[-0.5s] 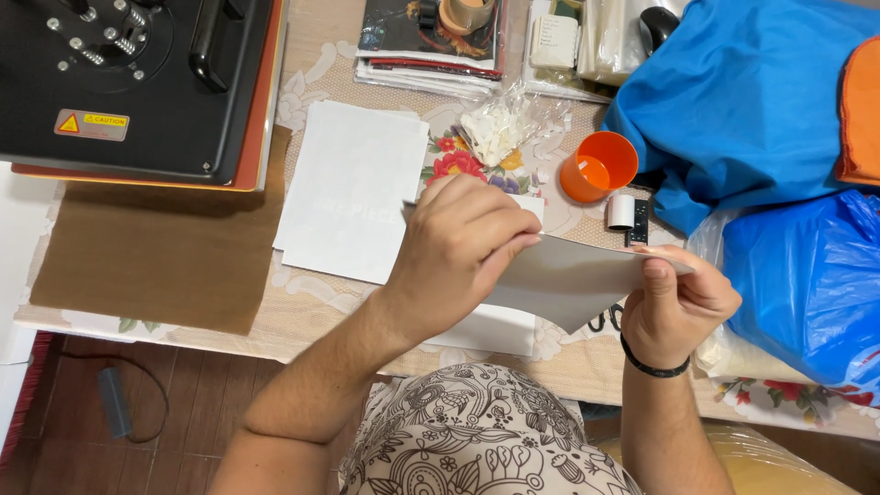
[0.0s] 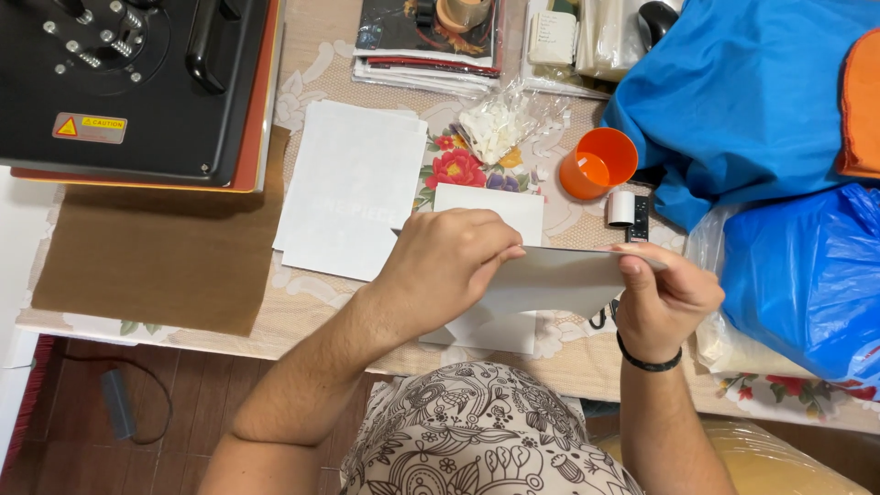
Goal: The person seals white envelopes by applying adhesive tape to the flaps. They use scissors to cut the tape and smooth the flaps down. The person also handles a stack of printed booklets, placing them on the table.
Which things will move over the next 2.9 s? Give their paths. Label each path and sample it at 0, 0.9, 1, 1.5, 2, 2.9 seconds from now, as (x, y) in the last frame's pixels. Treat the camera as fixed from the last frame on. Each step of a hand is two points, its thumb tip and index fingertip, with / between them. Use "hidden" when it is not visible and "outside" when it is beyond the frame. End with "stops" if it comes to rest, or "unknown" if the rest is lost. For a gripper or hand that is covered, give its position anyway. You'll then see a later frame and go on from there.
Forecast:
silvery white sheet: (529, 285) (470, 202) (473, 203) (495, 255) (499, 276) (495, 263)
left hand: (516, 249)/(505, 255) (330, 224)/(338, 224) (334, 231)/(343, 228) (479, 264)/(444, 154) (465, 245)/(471, 232) (414, 215)/(415, 201)
right hand: (627, 255)/(625, 249) (582, 236)/(583, 235) (586, 235)/(583, 233) (570, 268)/(557, 258) (573, 273)/(563, 254) (643, 253)/(636, 246)

